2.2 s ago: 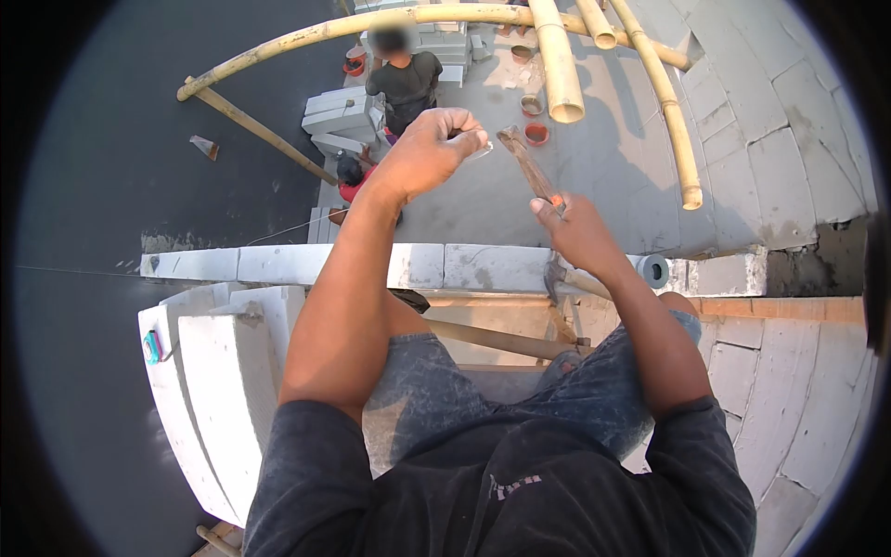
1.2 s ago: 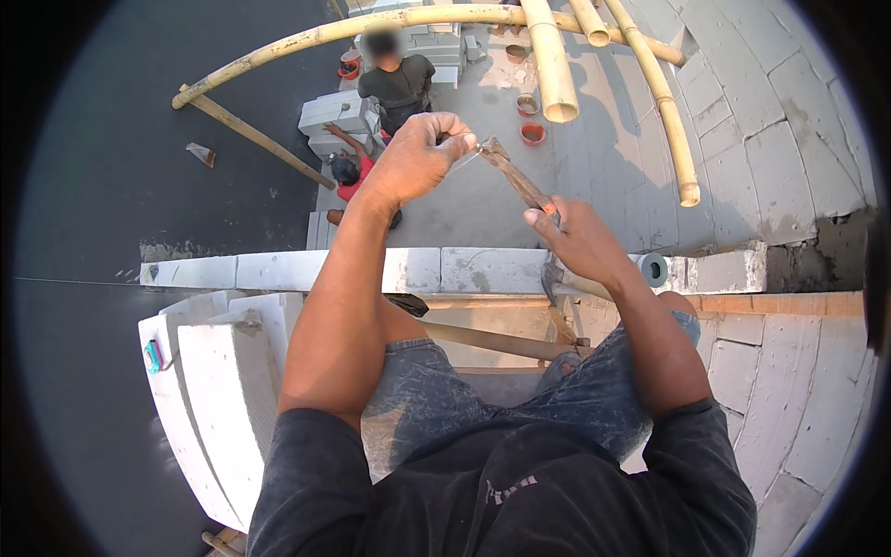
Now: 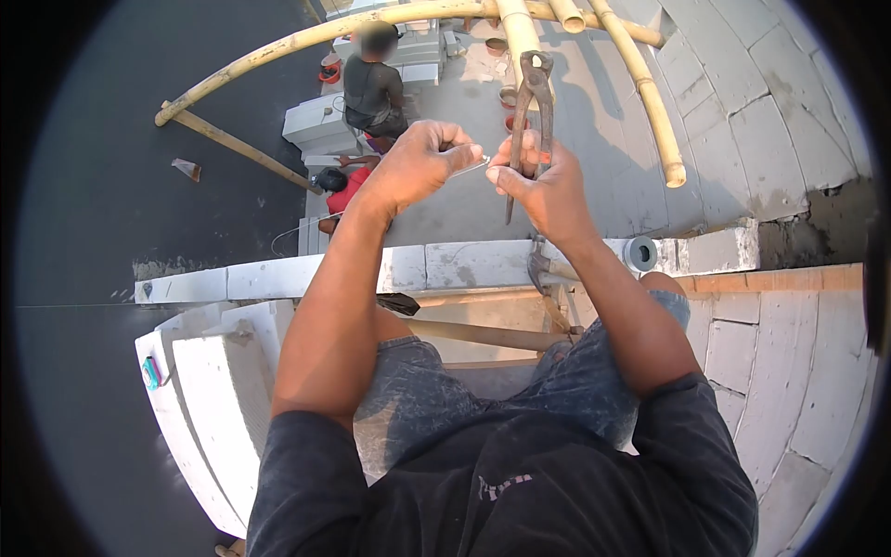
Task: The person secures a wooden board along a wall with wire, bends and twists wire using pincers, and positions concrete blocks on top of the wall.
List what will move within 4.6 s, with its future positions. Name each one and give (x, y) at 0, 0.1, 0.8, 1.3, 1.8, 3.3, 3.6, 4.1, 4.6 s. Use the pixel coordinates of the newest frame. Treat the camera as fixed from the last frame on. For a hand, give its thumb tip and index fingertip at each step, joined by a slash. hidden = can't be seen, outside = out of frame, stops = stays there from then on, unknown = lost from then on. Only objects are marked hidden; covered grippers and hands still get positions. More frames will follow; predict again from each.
rusty metal pincers: (530, 123) (530, 122) (551, 121) (553, 119) (531, 125) (497, 196) stops
thin light-colored wire: (473, 167) (473, 167) (458, 171) (479, 167) (484, 135) (442, 138) stops
left hand: (479, 152)/(469, 165) (481, 153)/(469, 166) (442, 134)/(429, 134) (488, 132)/(486, 143) (483, 117)/(471, 131) (448, 103)/(447, 113) (448, 102)/(448, 112) (444, 94)/(448, 104) (446, 91)/(451, 99)
right hand: (495, 173)/(501, 158) (495, 172)/(504, 158) (504, 163)/(513, 150) (512, 154)/(522, 146) (507, 159)/(517, 156) (501, 215)/(473, 215) (498, 214)/(474, 218) stops

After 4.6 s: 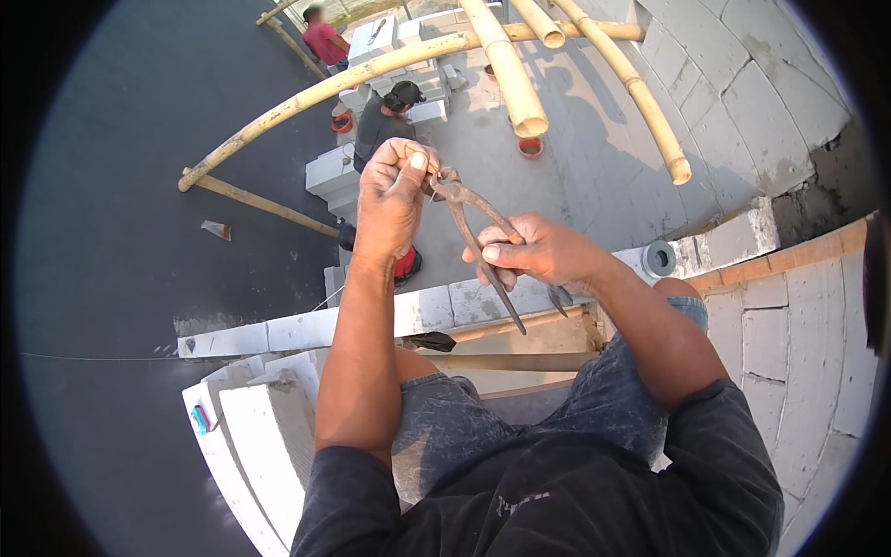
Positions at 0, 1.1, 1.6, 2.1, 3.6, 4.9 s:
rusty metal pincers: (489, 234) (491, 235) (497, 232) (516, 161) (522, 179) (522, 220)
thin light-colored wire: (430, 194) (432, 205) (403, 207) (492, 198) (498, 209) (462, 205)
left hand: (422, 151)/(428, 157) (420, 157)/(427, 158) (411, 160)/(414, 164) (490, 200)/(493, 205) (488, 212)/(489, 215) (455, 201)/(454, 209)
right hand: (485, 254)/(471, 262) (482, 251)/(483, 265) (498, 255)/(483, 249) (502, 190)/(505, 190) (510, 208)/(513, 210) (522, 237)/(552, 245)

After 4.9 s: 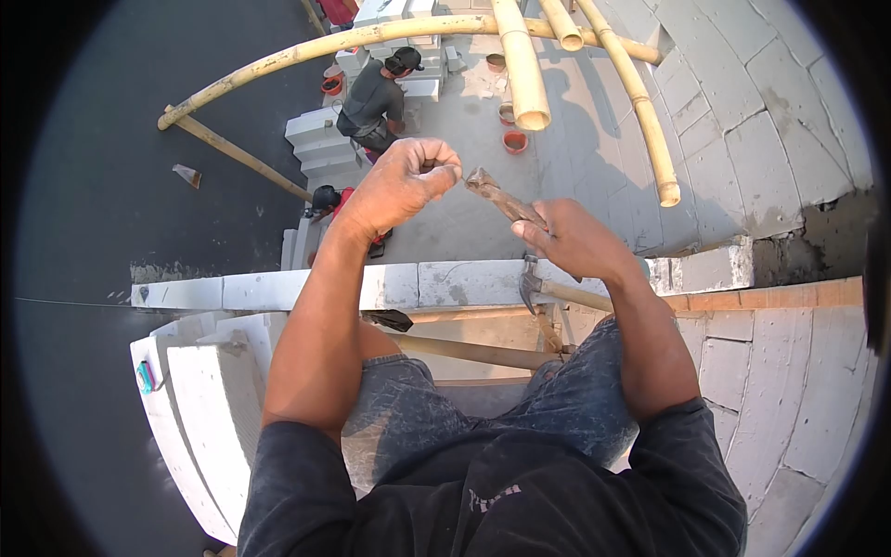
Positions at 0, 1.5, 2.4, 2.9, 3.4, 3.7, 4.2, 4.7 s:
rusty metal pincers: (518, 209) (528, 205) (538, 147) (539, 150) (548, 135) (568, 144) (571, 143) (554, 158)
thin light-colored wire: (464, 181) (453, 166) (498, 172) (506, 176) (516, 161) (522, 160) (525, 162) (513, 172)
left hand: (457, 175)/(454, 183) (447, 163)/(444, 171) (486, 173)/(477, 182) (497, 181)/(487, 190) (509, 166)/(507, 174) (514, 171)/(514, 175) (518, 169)/(518, 174) (508, 169)/(510, 177)
right hand: (516, 226)/(543, 240) (511, 207)/(520, 224) (522, 174)/(522, 176) (528, 179)/(529, 173) (534, 153)/(538, 146) (541, 148)/(530, 152) (541, 150)/(531, 152) (532, 145)/(529, 153)

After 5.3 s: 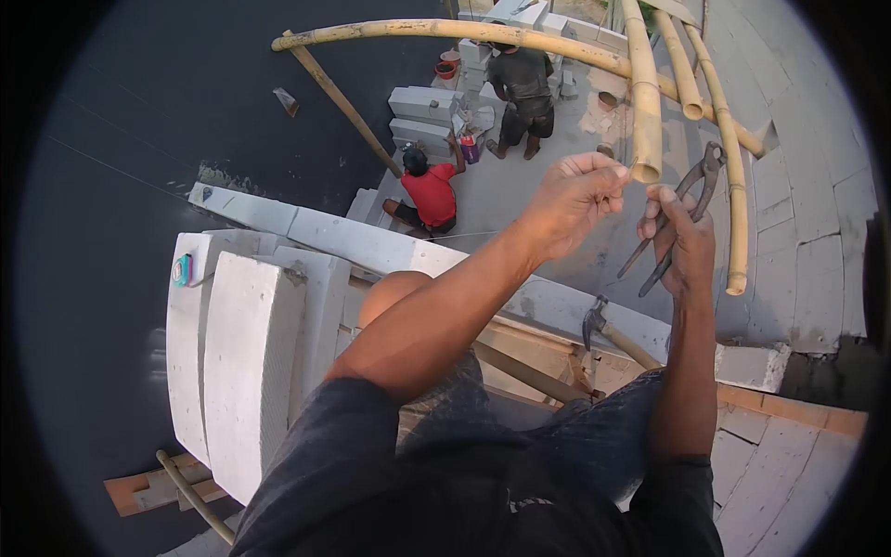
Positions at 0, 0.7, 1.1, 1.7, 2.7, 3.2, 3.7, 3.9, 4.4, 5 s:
rusty metal pincers: (679, 216) (686, 233) (741, 422) (599, 465) hidden hidden hidden hidden hidden hidden
thin light-colored wire: (624, 178) (568, 133) (479, 190) (435, 209) (366, 178) (303, 153) (248, 161) hidden hidden hidden
left hand: (620, 173)/(622, 178) (561, 114)/(573, 122) (498, 89)/(508, 97) (463, 87)/(466, 93) (462, 36)/(479, 34) (282, 147)/(294, 147) (237, 307)/(228, 299) (224, 360)/(197, 347) (246, 373)/(217, 361) (247, 372)/(218, 363)
right hand: (663, 193)/(649, 197) (675, 225)/(668, 242) (735, 410)/(731, 414) (591, 470)/(605, 473) (639, 194)/(633, 169) (313, 150)/(314, 162) (258, 129)/(267, 135) (286, 28)/(293, 33) outside outside

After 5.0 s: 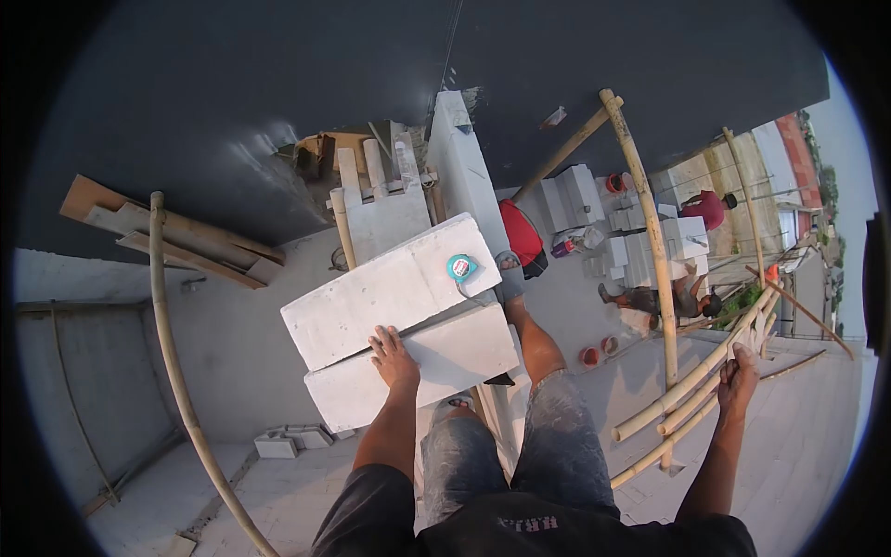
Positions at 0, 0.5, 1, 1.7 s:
thin light-colored wire: hidden hidden (524, 98) (490, 73)
left hand: (416, 365)/(389, 327) (414, 328)/(388, 309) (418, 241)/(394, 242) (418, 241)/(393, 244)
right hand: (740, 347)/(736, 349) (651, 138)/(650, 139) (538, 42)/(539, 43) (489, 11)/(490, 11)

